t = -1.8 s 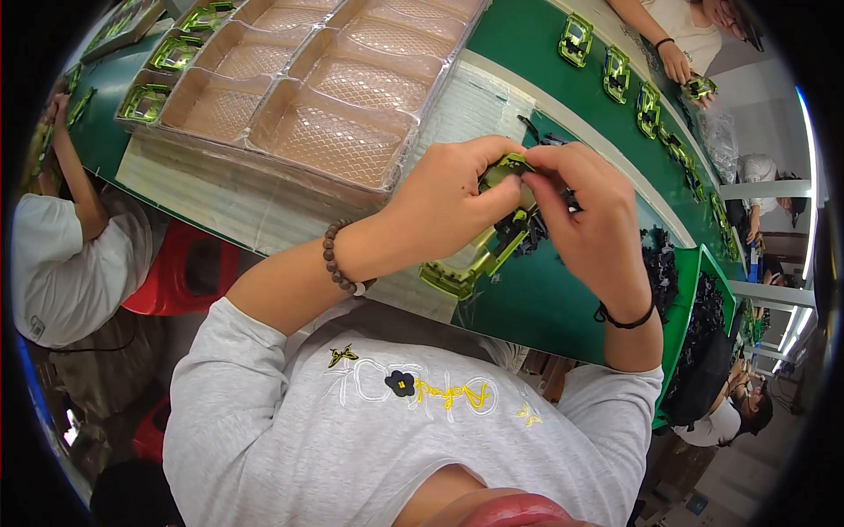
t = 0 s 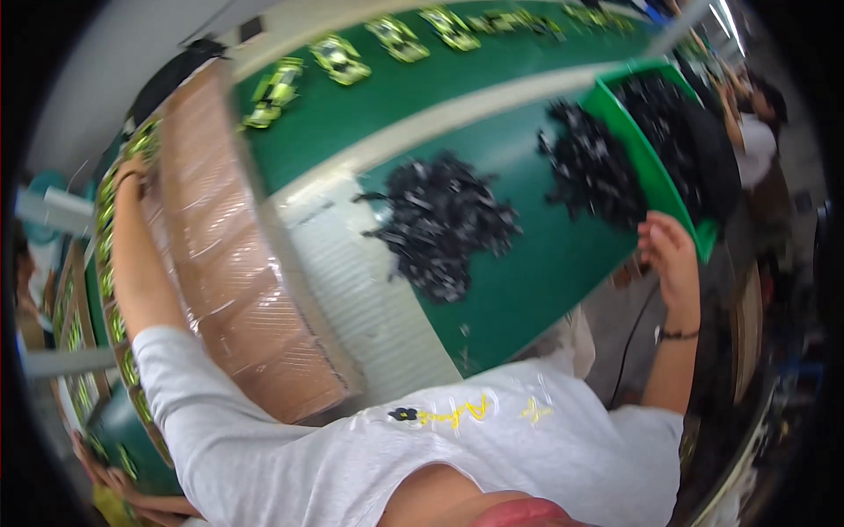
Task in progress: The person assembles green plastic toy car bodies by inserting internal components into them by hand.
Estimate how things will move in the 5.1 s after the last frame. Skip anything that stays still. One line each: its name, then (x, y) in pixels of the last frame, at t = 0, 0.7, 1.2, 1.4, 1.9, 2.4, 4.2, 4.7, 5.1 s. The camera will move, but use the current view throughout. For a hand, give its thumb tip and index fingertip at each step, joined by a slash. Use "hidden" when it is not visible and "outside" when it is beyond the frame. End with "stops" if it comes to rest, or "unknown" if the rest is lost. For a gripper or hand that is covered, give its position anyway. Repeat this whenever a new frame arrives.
green toy car body: (140, 148) (210, 276) (444, 273) (425, 266) (438, 284) (436, 319) (433, 296) (431, 291) (440, 294)
small black plastic insert: hidden (527, 139) (502, 138) (515, 142) (463, 243) hidden (416, 256) (422, 254) hidden
thin black plastic strip: hidden hidden hidden hidden hidden hidden hidden (494, 177) (397, 242)
left hand: (141, 154)/(134, 165) (184, 265)/(172, 202) (387, 235)/(432, 206) (371, 229)/(419, 206) (403, 248)/(420, 214) (397, 276)/(448, 239) (409, 259)/(402, 229) (406, 255)/(400, 224) (421, 254)/(415, 234)
right hand: (652, 228)/(648, 214) (535, 140)/(527, 130) (532, 133)/(510, 130) (523, 135)/(513, 131) (497, 236)/(477, 245) (467, 288)/(448, 288) (503, 169)/(492, 155) (507, 179)/(494, 169) (431, 238)/(404, 236)

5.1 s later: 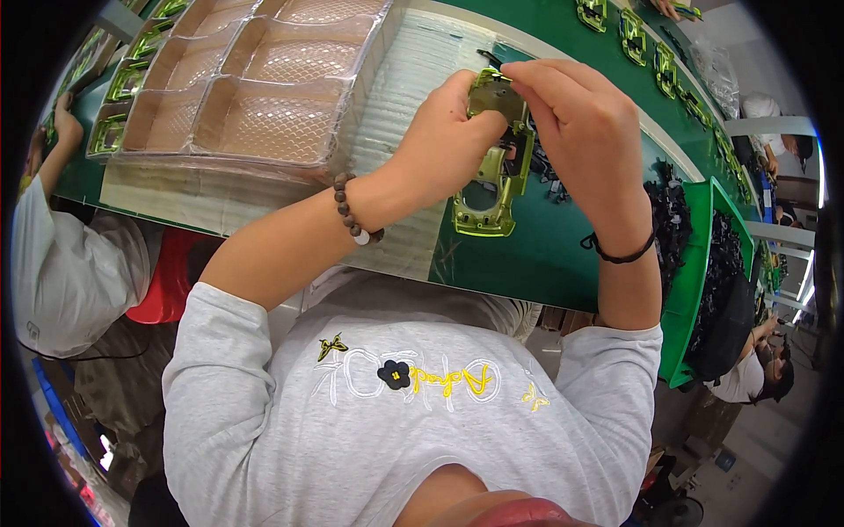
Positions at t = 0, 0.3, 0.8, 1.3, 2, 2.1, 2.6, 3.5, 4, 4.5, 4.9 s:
green toy car body: (494, 155) (495, 156) (543, 75) outside outside outside outside hidden hidden hidden hidden
green toy car body: hidden hidden hidden outside outside outside outside (686, 159) (575, 118) (539, 105) (594, 120)
small black plastic insert: hidden hidden hidden hidden hidden hidden hidden hidden hidden (621, 207) (667, 217)
left hand: (498, 115)/(504, 100) (504, 117)/(504, 105) (301, 113)/(281, 87) (263, 8)/(261, 13) outside outside outside (598, 254)/(561, 57) (566, 72)/(568, 90) (484, 35)/(555, 53) (484, 6)/(591, 92)
right hand: (535, 99)/(517, 74) (531, 88)/(518, 62) (592, 44)/(577, 34) outside outside outside outside (587, 242)/(642, 234) (630, 202)/(631, 185) (625, 218)/(622, 201) (653, 217)/(664, 196)

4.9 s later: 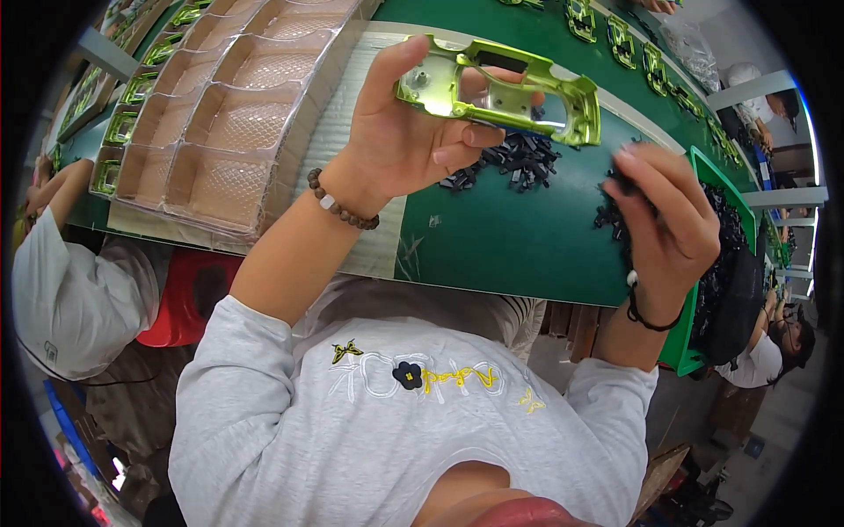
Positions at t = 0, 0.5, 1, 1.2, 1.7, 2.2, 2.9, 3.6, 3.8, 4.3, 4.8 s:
green toy car body: (498, 90) (480, 135) (500, 126) (495, 133) (478, 140) (452, 134) (457, 149) (467, 161) (469, 165) (474, 176) (503, 181)
small black plastic insert: (622, 179) (476, 123) (498, 111) (495, 120) (481, 116) (458, 107) (468, 127) (482, 148) (484, 152) (499, 157) (514, 163)
thin black plastic strip: hidden hidden hidden hidden hidden hidden (538, 159) (556, 123) (482, 91) (482, 96) hidden
left hand: (393, 18)/(505, 69) (465, 56)/(492, 121) (489, 105)/(497, 114) (487, 117)/(492, 101) (486, 119)/(479, 93) (449, 99)/(459, 89) (463, 113)/(474, 96) (477, 128)/(487, 103) (479, 135)/(486, 108) (485, 145)/(495, 120) (425, 197)/(410, 137)
right hand: (609, 184)/(611, 157) (513, 158)/(496, 132) (513, 156)/(501, 130) (507, 150)/(511, 139) (502, 134)/(497, 82) (527, 172)/(519, 162) (547, 163)/(548, 149) (557, 133)/(552, 121) (513, 109)/(502, 91) (499, 109)/(489, 94) (547, 124)/(540, 109)

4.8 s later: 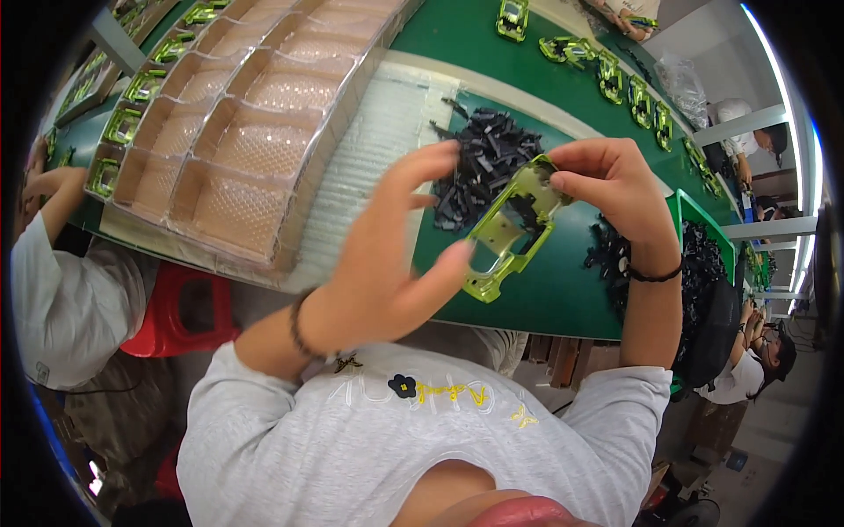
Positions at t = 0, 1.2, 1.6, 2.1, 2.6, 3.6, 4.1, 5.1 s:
green toy car body: (514, 227) (501, 2) stops
green toy car body: hidden outside hidden hidden hidden hidden (683, 67) (374, 91)
green toy car body: hidden outside hidden hidden hidden hidden outside (374, 41)
cardboard tray with clear compartments: (237, 112) (242, 52) (261, 37) (269, 55) (358, 51) (318, 99) (376, 65) (240, 19)
left hand: (452, 242)/(446, 185) (205, 216)/(152, 207) (198, 214)/(155, 176) (164, 280)/(131, 247) (183, 252)/(207, 192) (54, 214)/(68, 164) (146, 235)/(195, 159) (74, 131)/(86, 109)
right hand: (559, 176)/(552, 159) (382, 58)/(388, 70) (356, 11)/(353, 17) (380, 14)/(389, 14) (587, 103)/(570, 73) (712, 154)/(681, 122) (633, 186)/(610, 155) (430, 144)/(418, 134)

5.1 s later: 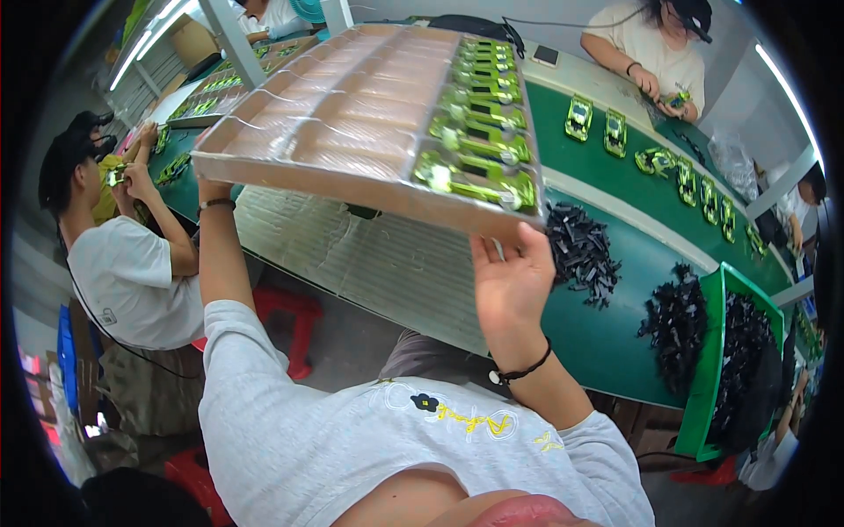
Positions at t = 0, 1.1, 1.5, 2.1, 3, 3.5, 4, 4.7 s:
green toy car body: (475, 180) (315, 156) (489, 191) (522, 239) (557, 222) (546, 236) (547, 245) (537, 255)
green toy car body: (480, 142) (394, 166) stops
cardboard tray with clear compartments: (382, 105) (366, 150) stops
small black plastic insert: hidden hidden (634, 324) (538, 231) (540, 229) (541, 228) (550, 221) (543, 232)
left hand: (207, 142)/(220, 128) (396, 198)/(363, 143) (498, 165)/(532, 174) (514, 172)/(544, 183) (566, 248)/(555, 231) (529, 199)/(563, 215) (538, 216)/(563, 216) (534, 228)/(536, 209)
right hand: (521, 225)/(511, 218) (673, 305)/(678, 284) (642, 332)/(641, 324) (558, 240)/(550, 228) (555, 246)/(551, 234) (553, 257)/(549, 236) (556, 253)/(552, 230) (541, 246)/(563, 204)

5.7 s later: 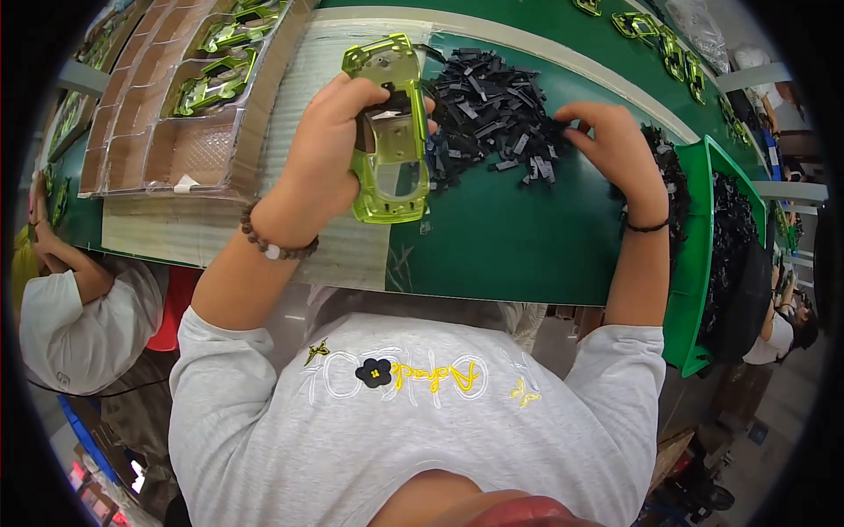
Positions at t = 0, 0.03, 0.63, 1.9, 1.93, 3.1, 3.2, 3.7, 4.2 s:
green toy car body: (389, 129) (388, 130) (323, 137) (316, 177) (309, 177) outside outside outside hidden
green toy car body: (214, 83) (214, 83) (214, 83) (214, 83) (214, 83) (237, 83) (251, 67) (351, 76) (412, 86)
small black plastic insert: (392, 99) (389, 100) (421, 86) (445, 124) (444, 122) hidden hidden hidden hidden
thin black plastic strip: (561, 125) (559, 124) (567, 80) hidden hidden hidden hidden hidden hidden
left hand: (374, 79)/(398, 69) (374, 78)/(402, 73) (384, 45)/(456, 78) (416, 72)/(468, 109) (415, 69)/(466, 104) (222, 114)/(232, 89) (230, 99)/(233, 71) (385, 87)/(363, 24) (389, 47)/(443, 44)
right hand: (576, 132)/(566, 117) (574, 130)/(565, 115) (583, 89)/(565, 66) (474, 73)/(458, 58) (473, 71)/(457, 55) outside outside (647, 133)/(649, 122) (593, 167)/(592, 152)

